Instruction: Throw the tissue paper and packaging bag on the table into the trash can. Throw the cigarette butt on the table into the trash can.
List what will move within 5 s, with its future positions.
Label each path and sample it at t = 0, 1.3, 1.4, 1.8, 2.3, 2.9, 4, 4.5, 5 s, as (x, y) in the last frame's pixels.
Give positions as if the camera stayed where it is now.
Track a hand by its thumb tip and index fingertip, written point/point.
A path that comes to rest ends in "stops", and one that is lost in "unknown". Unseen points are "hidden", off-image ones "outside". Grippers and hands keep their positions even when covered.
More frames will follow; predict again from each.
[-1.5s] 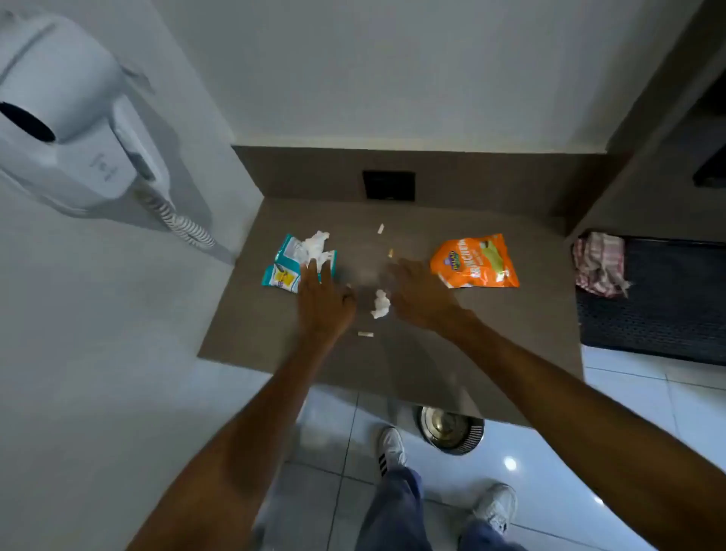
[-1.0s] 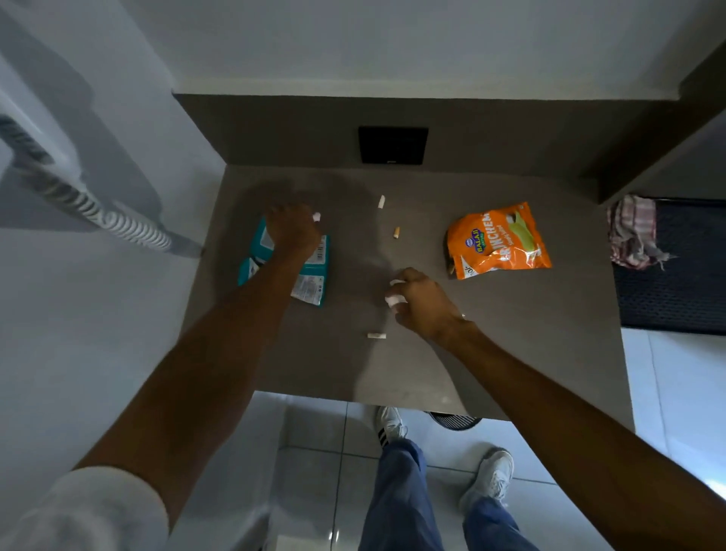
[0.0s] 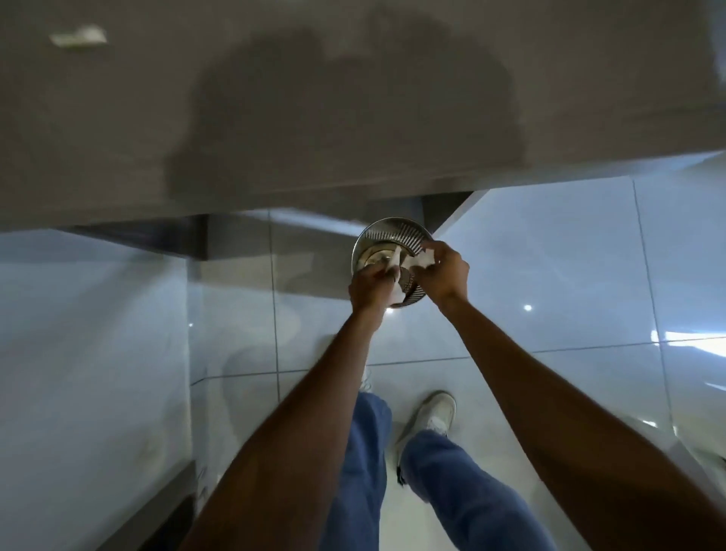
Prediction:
teal and white packaging bag: hidden outside outside (174, 228) (395, 258) (410, 249) hidden hidden (391, 256)
orange snack bag: hidden outside outside (482, 255) (428, 238) hidden hidden hidden (417, 275)
left hand: (397, 268)/(395, 266) outside outside (202, 306)/(152, 262) (385, 272)/(383, 257) (407, 286)/(402, 251) outside outside (411, 283)/(417, 216)
right hand: (410, 265)/(420, 245) outside outside (474, 311)/(518, 210) (423, 259)/(419, 251) (411, 279)/(410, 275) outside outside (469, 331)/(435, 329)

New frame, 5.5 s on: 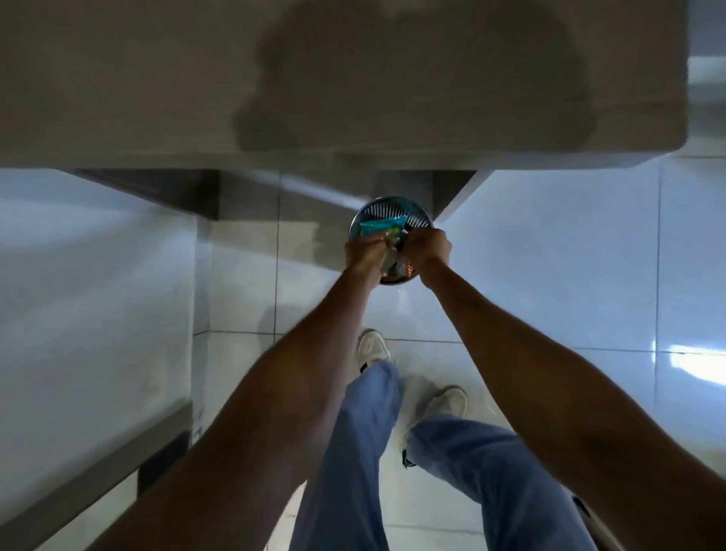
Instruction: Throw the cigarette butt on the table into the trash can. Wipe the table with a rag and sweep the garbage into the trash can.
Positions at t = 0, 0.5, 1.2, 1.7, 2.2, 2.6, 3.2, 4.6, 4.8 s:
red and white checked rag: outside outside outside outside outside outside outside hidden (150, 78)
round metal trash can: (391, 239) (391, 239) (391, 239) (391, 239) (391, 239) (388, 244) (333, 283) (162, 236) (137, 255)
left hand: (394, 245)/(386, 243) (442, 186)/(447, 145) outside outside (355, 264)/(309, 198) (375, 264)/(333, 257) (331, 307)/(307, 288) (168, 326)/(128, 260) (139, 342)/(99, 276)
right hand: (408, 240)/(408, 244) (558, 171)/(513, 149) outside outside (415, 273)/(395, 232) (406, 251)/(441, 218) (345, 262)/(341, 211) unknown

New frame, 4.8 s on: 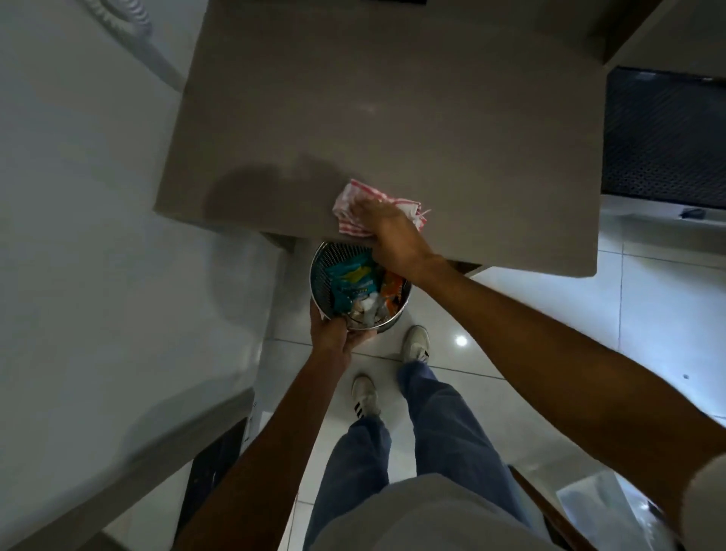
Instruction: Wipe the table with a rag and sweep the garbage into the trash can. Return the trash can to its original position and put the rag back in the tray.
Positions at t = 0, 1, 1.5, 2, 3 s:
red and white checked rag: (378, 210) (357, 229) (524, 212) (516, 222) (516, 222)
round metal trash can: (361, 285) (362, 286) (404, 311) (446, 315) (468, 289)
left hand: (354, 325)/(327, 291) (353, 312)/(333, 284) (381, 346)/(364, 312) (431, 339)/(414, 322) (452, 329)/(443, 309)
right hand: (379, 238)/(356, 201) (364, 237)/(353, 221) (525, 239)/(536, 216) (478, 331)/(497, 319) (485, 314)/(479, 303)

